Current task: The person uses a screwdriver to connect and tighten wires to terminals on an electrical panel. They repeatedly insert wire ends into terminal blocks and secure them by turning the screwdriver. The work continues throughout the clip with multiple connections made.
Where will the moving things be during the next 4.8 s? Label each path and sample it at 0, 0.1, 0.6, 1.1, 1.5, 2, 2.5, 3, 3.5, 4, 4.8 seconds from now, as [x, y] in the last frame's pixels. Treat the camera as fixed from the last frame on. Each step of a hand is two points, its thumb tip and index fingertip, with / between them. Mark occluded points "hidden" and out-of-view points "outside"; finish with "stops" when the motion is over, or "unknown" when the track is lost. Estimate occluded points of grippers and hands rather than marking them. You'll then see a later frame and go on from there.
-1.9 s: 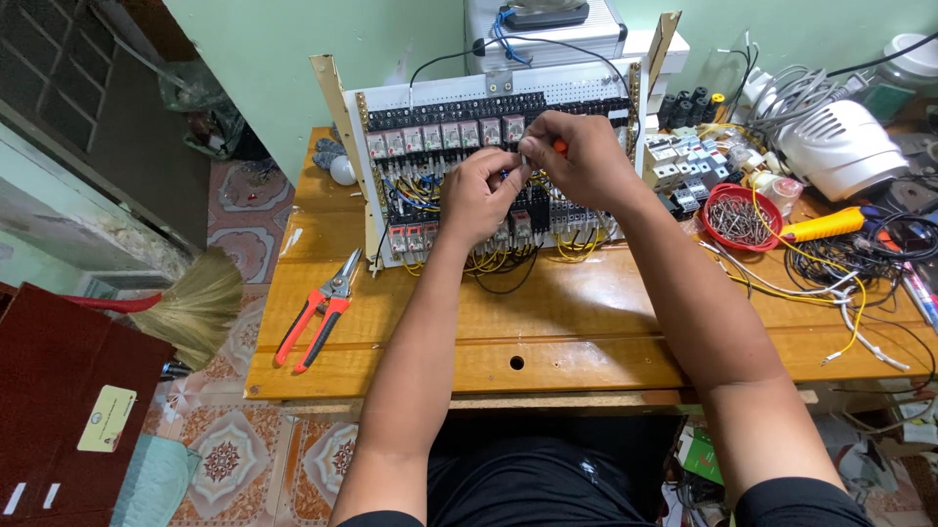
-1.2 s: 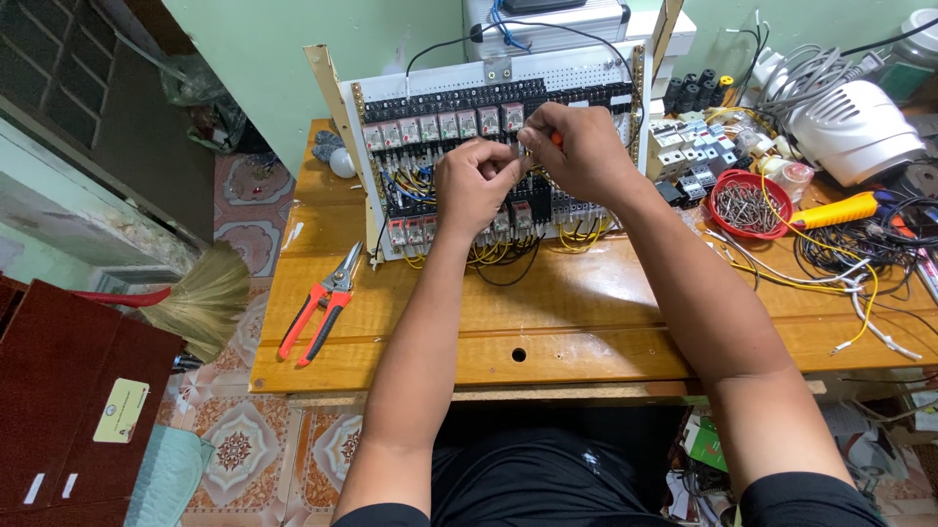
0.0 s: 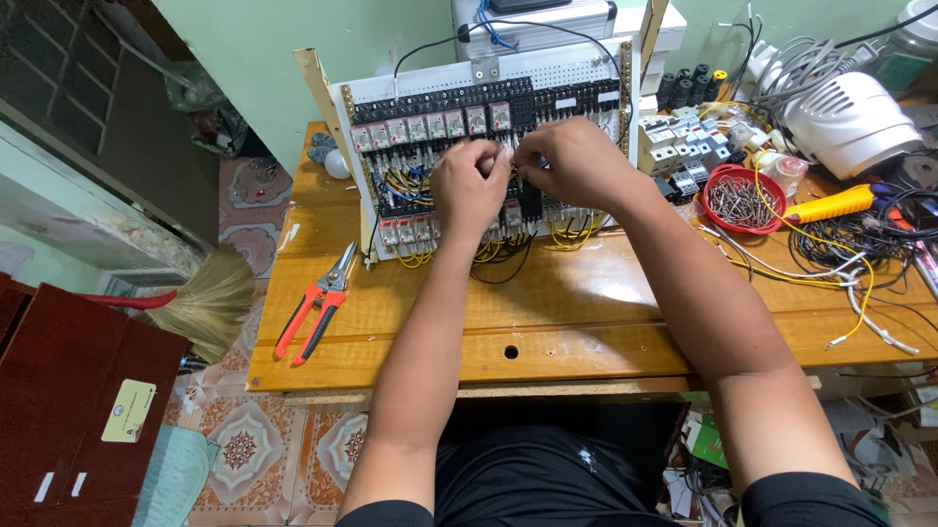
orange and blue screwdriver: hidden hidden hidden [539, 147] [552, 148] [632, 141] [631, 145] [618, 121] hidden hidden hidden
left hand: [506, 153]/[502, 155] [506, 154]/[502, 156] [506, 159]/[503, 156] [502, 156]/[503, 156] [506, 147]/[498, 159] [503, 143]/[497, 165] [502, 150]/[500, 161] [499, 152]/[499, 169] [496, 162]/[495, 178] stops
right hand: [522, 166]/[525, 170] [526, 165]/[524, 169] [532, 165]/[525, 168] [528, 160]/[528, 162] [556, 162]/[526, 141] [607, 142]/[593, 118] [598, 139]/[603, 118] [594, 101]/[615, 92] [520, 126]/[528, 126] [510, 133]/[502, 142] [496, 159]/[487, 139]

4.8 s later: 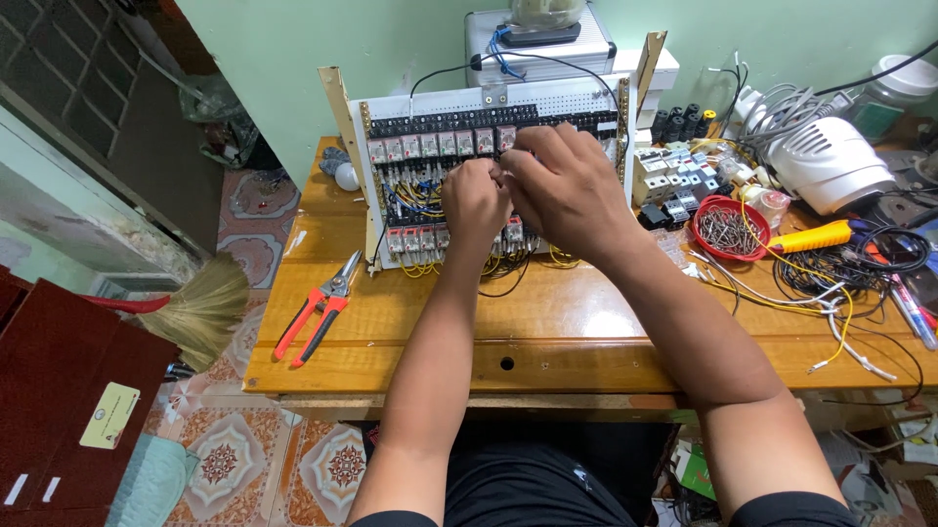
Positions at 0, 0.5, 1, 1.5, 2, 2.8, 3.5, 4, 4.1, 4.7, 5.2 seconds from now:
orange and blue screwdriver: hidden hidden hidden [521, 167] hidden hidden hidden hidden hidden [544, 184] [543, 184]
left hand: [500, 182]/[500, 196] [507, 180]/[502, 193] [509, 183]/[505, 194] [510, 180]/[505, 193] [508, 181]/[507, 194] [504, 183]/[504, 195] [511, 182]/[509, 197] [507, 179]/[510, 190] [513, 181]/[511, 187] [513, 177]/[510, 177] [510, 179]/[506, 175]
right hand: [507, 176]/[499, 157] [511, 183]/[500, 159] [519, 171]/[508, 158] [526, 171]/[514, 159] [524, 165]/[504, 143] [511, 168]/[510, 159] [523, 174]/[503, 158] [588, 160]/[556, 147] [554, 180]/[539, 177] [532, 190]/[531, 191] [531, 192]/[532, 194]

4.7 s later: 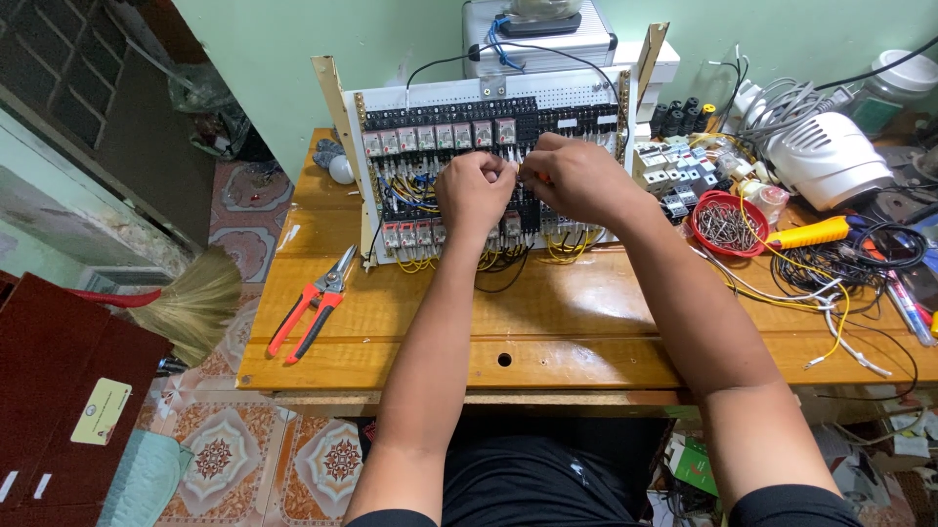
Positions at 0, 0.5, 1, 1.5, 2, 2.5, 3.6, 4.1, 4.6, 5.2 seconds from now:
orange and blue screwdriver: [544, 177] [542, 177] [542, 176] [541, 175] [539, 176] hidden [770, 330] [745, 326] [772, 290] [638, 356]
short black wire with white ends: hidden hidden hidden hidden hidden hidden [742, 330] [721, 335] [715, 276] [599, 263]
left hand: [511, 170]/[508, 171] [509, 172]/[505, 168] [508, 172]/[504, 170] [507, 170]/[504, 169] [504, 166]/[504, 169] [511, 164]/[505, 170] [510, 162]/[504, 173] [514, 164]/[507, 176] [513, 155]/[509, 165] [565, 221]/[569, 201]
right hand: [531, 184]/[531, 185] [531, 185]/[532, 188] [529, 184]/[532, 186] [527, 183]/[532, 184] [528, 176]/[531, 178] [530, 170]/[535, 166] [746, 333]/[745, 319] [718, 341]/[724, 332] [739, 279]/[739, 282] [590, 334]/[587, 342]

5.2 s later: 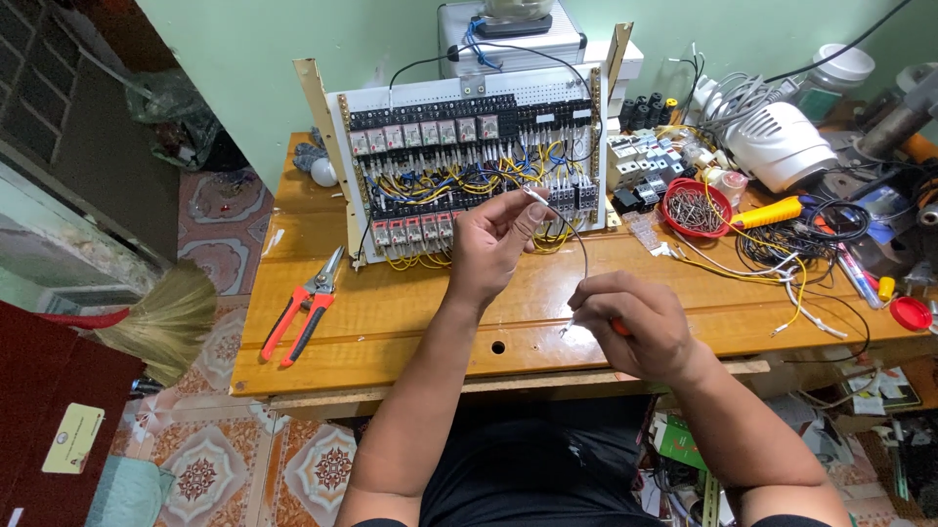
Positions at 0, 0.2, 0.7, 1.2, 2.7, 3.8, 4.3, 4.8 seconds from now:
orange and blue screwdriver: [620, 326] [603, 335] [630, 294] [607, 275] [699, 140] [673, 151] [664, 153] [661, 151]
short black wire with white ends: [579, 244] [569, 257] [540, 306] [532, 289] [565, 150] [548, 154] stops
left hand: [546, 208]/[547, 189] [546, 207]/[550, 194] [560, 279]/[572, 271] [523, 361]/[515, 309] [479, 166]/[485, 172] [482, 159]/[480, 168] [489, 149]/[481, 163] [490, 152]/[484, 164]
right hand: [575, 310]/[573, 318] [561, 320]/[559, 326] [568, 286]/[569, 277] [553, 275]/[565, 273] [623, 120]/[644, 125] [598, 137]/[616, 139] [589, 146]/[608, 144] [589, 143]/[608, 141]

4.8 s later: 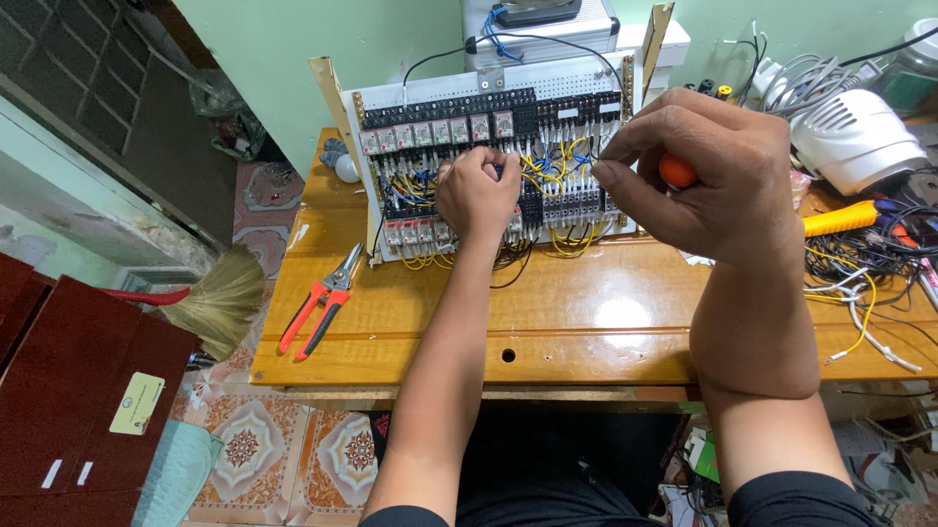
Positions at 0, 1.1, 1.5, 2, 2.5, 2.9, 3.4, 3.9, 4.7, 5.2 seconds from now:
orange and blue screwdriver: [677, 170] [667, 176] [665, 178] [654, 179] [655, 180] [564, 179] [551, 177] [548, 178] [543, 180] [603, 152]
short black wire with white ends: [561, 161] [556, 166] [555, 166] [551, 169] [552, 170] [515, 161] [503, 158] [505, 158] stops
right hand: [593, 159]/[616, 157] [582, 169]/[605, 165] [581, 171]/[604, 172] [575, 172]/[597, 173] [576, 174]/[598, 175] [554, 176]/[533, 157] [551, 182]/[513, 154] [546, 183]/[512, 152] [547, 189]/[513, 151] [558, 178]/[572, 144]

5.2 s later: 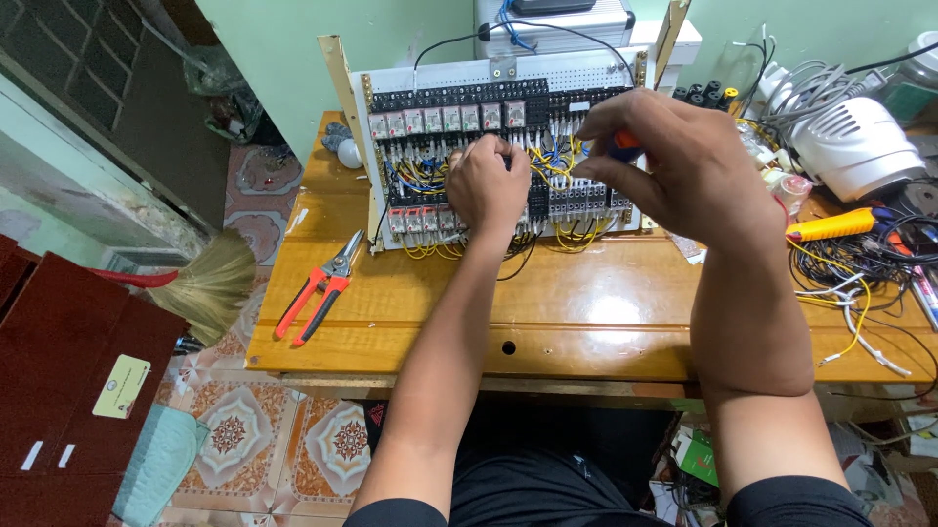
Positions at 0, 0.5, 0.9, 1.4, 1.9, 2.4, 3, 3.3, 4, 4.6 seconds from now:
orange and blue screwdriver: [624, 143] [597, 136] [557, 141] [547, 144] [535, 146] [530, 145] [539, 148] [539, 148] [530, 154] [530, 157]
right hand: [576, 169]/[593, 134] [552, 150]/[573, 134] [533, 145]/[541, 132] [531, 157]/[521, 143] [541, 139]/[507, 140] [539, 140]/[512, 133] [531, 156]/[521, 139] [531, 159]/[510, 135] [518, 160]/[510, 144] [521, 159]/[510, 144]

